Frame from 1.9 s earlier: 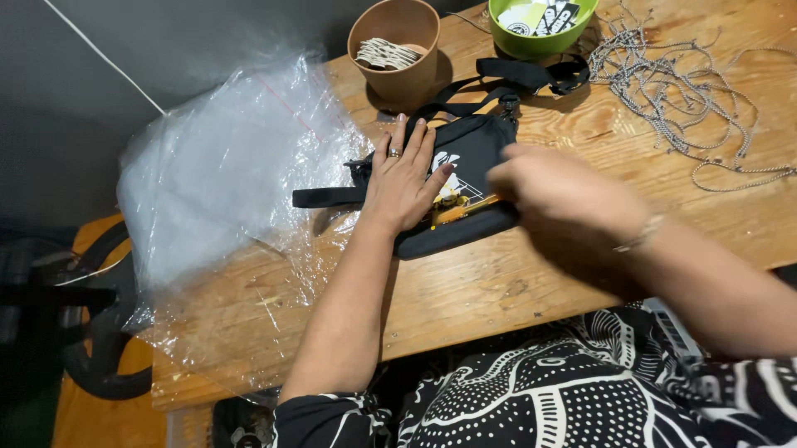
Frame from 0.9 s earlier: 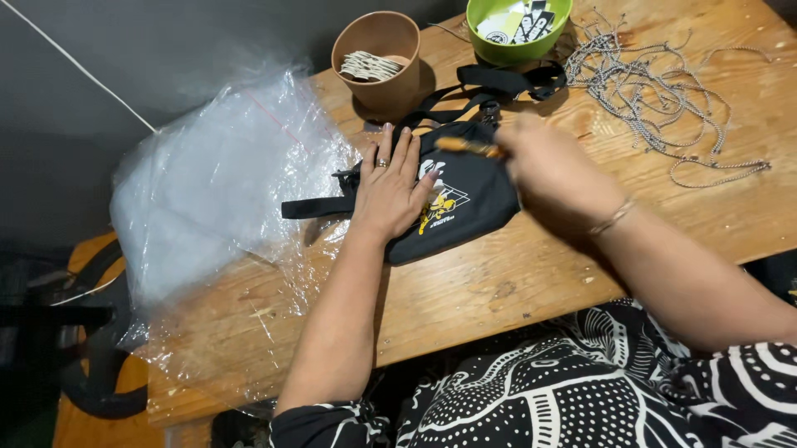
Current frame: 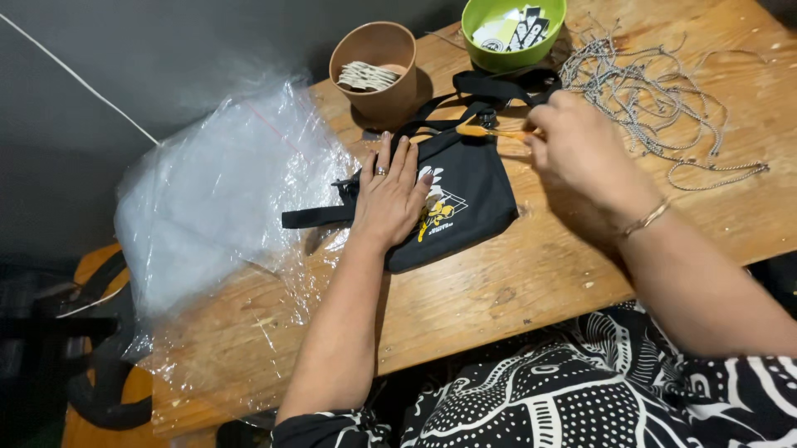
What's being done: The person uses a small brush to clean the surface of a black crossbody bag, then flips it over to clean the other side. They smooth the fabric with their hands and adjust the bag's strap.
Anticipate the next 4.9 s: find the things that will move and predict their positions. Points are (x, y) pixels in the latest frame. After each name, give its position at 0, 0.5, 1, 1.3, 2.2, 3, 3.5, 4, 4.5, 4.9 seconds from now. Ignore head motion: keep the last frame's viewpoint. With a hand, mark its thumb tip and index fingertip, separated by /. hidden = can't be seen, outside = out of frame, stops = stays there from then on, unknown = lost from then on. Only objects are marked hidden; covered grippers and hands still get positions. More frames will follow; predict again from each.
orange toothbrush: (508, 134) (482, 220) (527, 190) (491, 209) (476, 184) (557, 133) (586, 163) stops
left hand: (434, 178)/(414, 148) (431, 176)/(412, 148) (441, 183)/(418, 147) (412, 172)/(402, 160) (396, 179)/(405, 158) (384, 174)/(375, 153) (396, 176)/(373, 173) (445, 185)/(421, 154) (450, 197)/(421, 163) (463, 211)/(424, 164)
right hand: (527, 148)/(532, 139) (504, 220)/(496, 212) (545, 189)/(545, 183) (508, 218)/(502, 201) (502, 210)/(484, 204) (570, 145)/(571, 142) (481, 200)/(471, 167) (439, 226)/(438, 175) (445, 199)/(451, 147) (455, 186)/(455, 144)

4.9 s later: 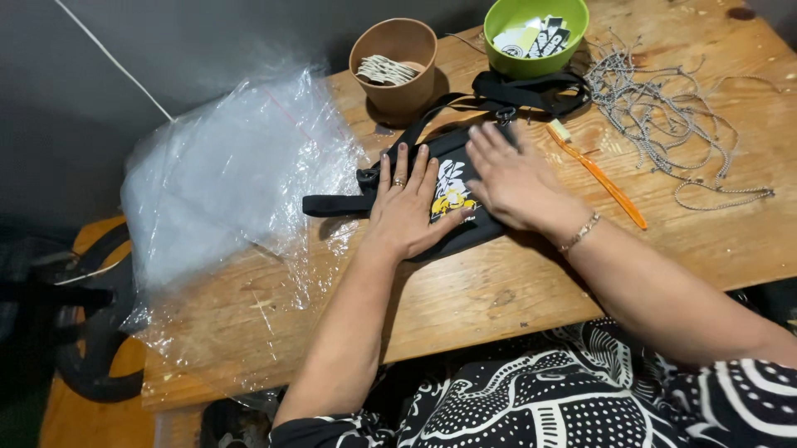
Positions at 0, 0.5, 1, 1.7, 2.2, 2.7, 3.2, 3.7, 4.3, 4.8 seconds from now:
black crossbody bag: (457, 189) (458, 189) (461, 190) (458, 191) (459, 197) (464, 194) (473, 198) (477, 190) (472, 190) (464, 194)
left hand: (471, 212)/(436, 163) (477, 229)/(439, 161) (470, 238)/(442, 166) (478, 235)/(445, 166) (415, 175)/(378, 144) (389, 156)/(377, 161) (380, 137)/(368, 142) (375, 154)/(368, 152) (379, 152)/(355, 142) (364, 143)/(344, 142)
right hand: (465, 187)/(469, 146) (465, 171)/(491, 122) (430, 217)/(435, 174) (445, 192)/(462, 141) (490, 155)/(509, 98) (497, 146)/(537, 101) (508, 134)/(528, 100) (531, 103)/(542, 89) (546, 94)/(551, 83) (490, 133)/(500, 100)

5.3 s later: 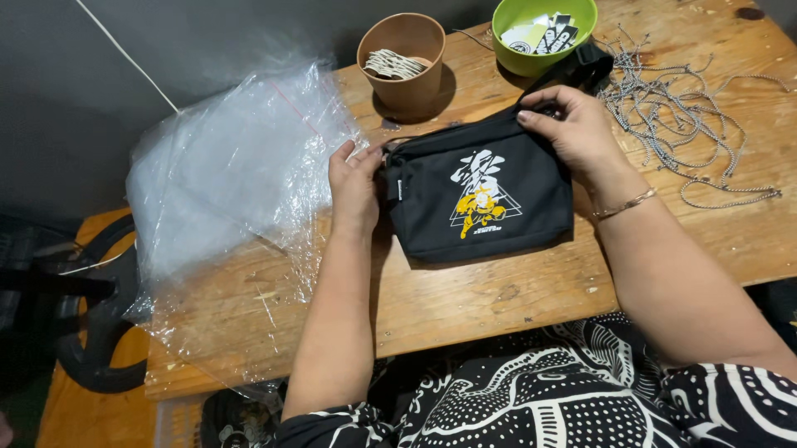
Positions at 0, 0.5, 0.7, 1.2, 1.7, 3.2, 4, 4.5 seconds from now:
black crossbody bag: (481, 189) (478, 201) (478, 203) (476, 200) (473, 198) stops
left hand: (385, 150)/(352, 142) (385, 164)/(354, 133) (392, 151)/(376, 128) (469, 208)/(447, 163) (460, 206)/(438, 161) (461, 205)/(439, 160) (468, 206)/(437, 162) (470, 204)/(436, 161)
right hand: (514, 120)/(524, 99) (517, 126)/(529, 107) (510, 143)/(533, 98) (434, 216)/(450, 163) (431, 222)/(443, 176) (444, 196)/(476, 146) (448, 193)/(482, 144) (447, 190)/(485, 142)

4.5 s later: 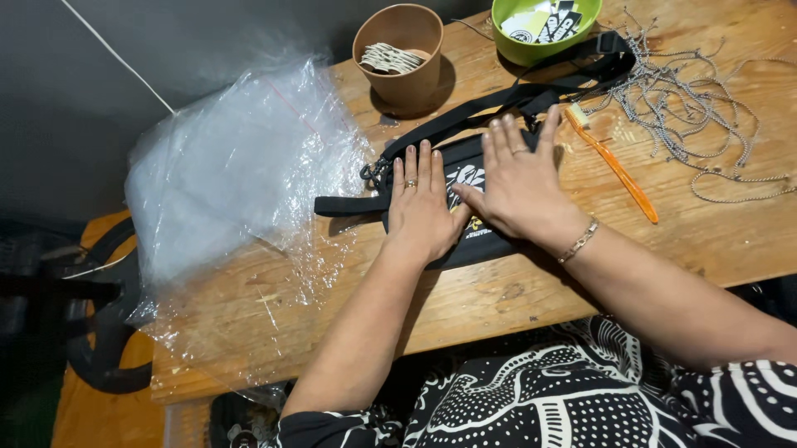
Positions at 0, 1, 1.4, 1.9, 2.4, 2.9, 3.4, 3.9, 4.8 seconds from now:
black crossbody bag: (468, 197) (467, 197) (468, 196) (473, 197) (474, 198) (469, 205) (469, 215) (474, 209) (480, 225)
left hand: (471, 200)/(436, 156) (474, 204)/(439, 158) (469, 202)/(441, 156) (459, 203)/(441, 157) (458, 210)/(442, 159) (444, 170)/(430, 145) (450, 167)/(434, 163) (448, 157)/(436, 159) (467, 166)/(465, 158)
right hand: (447, 186)/(485, 136) (435, 214)/(456, 153) (432, 205)/(462, 146) (424, 223)/(443, 160) (422, 229)/(441, 171) (465, 166)/(455, 143) (457, 162)/(460, 152) (520, 111)/(554, 93) (505, 135)/(504, 112)

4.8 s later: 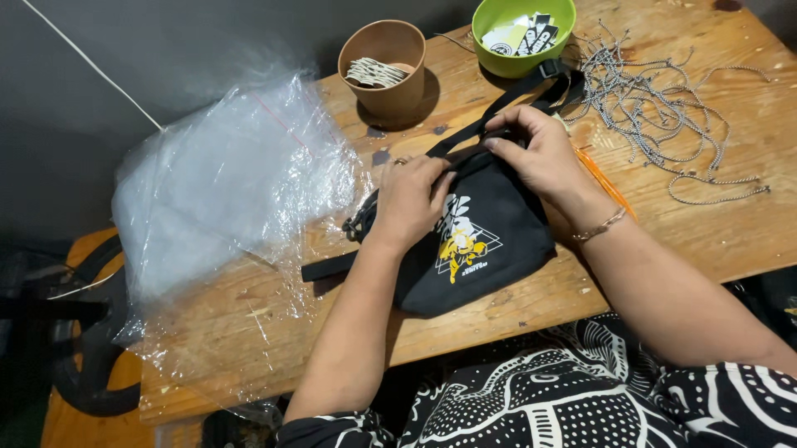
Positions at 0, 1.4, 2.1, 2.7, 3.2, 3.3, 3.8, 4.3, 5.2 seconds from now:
black crossbody bag: (468, 233) (460, 228) (463, 230) (465, 230) (463, 234) (462, 234) (454, 241) stops
left hand: (454, 175)/(451, 168) (429, 171)/(417, 147) (413, 181)/(408, 161) (407, 169)/(405, 163) (420, 158)/(421, 159) (413, 159)/(415, 161) (432, 150)/(432, 159) (464, 157)/(463, 153) (435, 142)/(441, 153)
right hand: (489, 144)/(488, 122) (439, 175)/(435, 149) (448, 164)/(457, 149) (458, 145)/(457, 124) (454, 146)/(453, 137) (470, 139)/(471, 133) (463, 144)/(460, 143) (476, 153)/(477, 150) (484, 142)/(487, 147)

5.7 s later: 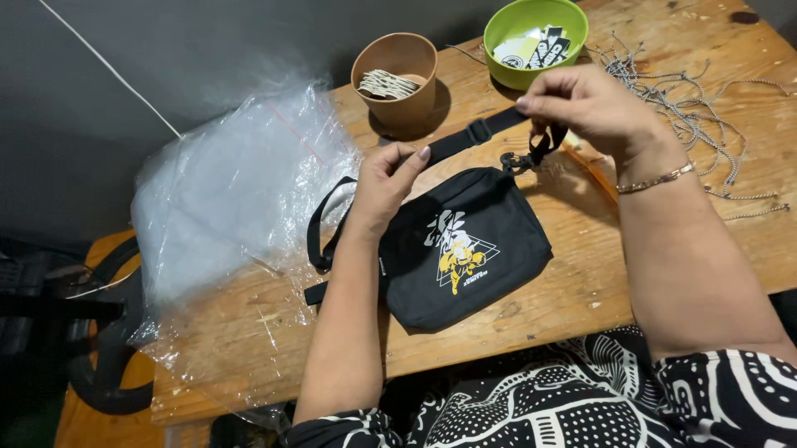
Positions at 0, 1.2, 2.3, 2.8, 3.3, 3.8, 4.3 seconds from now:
black crossbody bag: (463, 249) (464, 252) (464, 252) (472, 246) (490, 240) (482, 219) (472, 238)
left hand: (426, 151)/(418, 172) (471, 173)/(466, 182) (446, 177)/(447, 183) (426, 170)/(422, 184) (438, 170)/(437, 165) (390, 187)/(407, 182) (383, 203)/(389, 198)
right hand: (520, 109)/(522, 115) (493, 169)/(492, 174) (466, 194)/(458, 144) (501, 144)/(498, 150) (456, 170)/(452, 163) (478, 156)/(481, 150) (488, 147)/(494, 148)

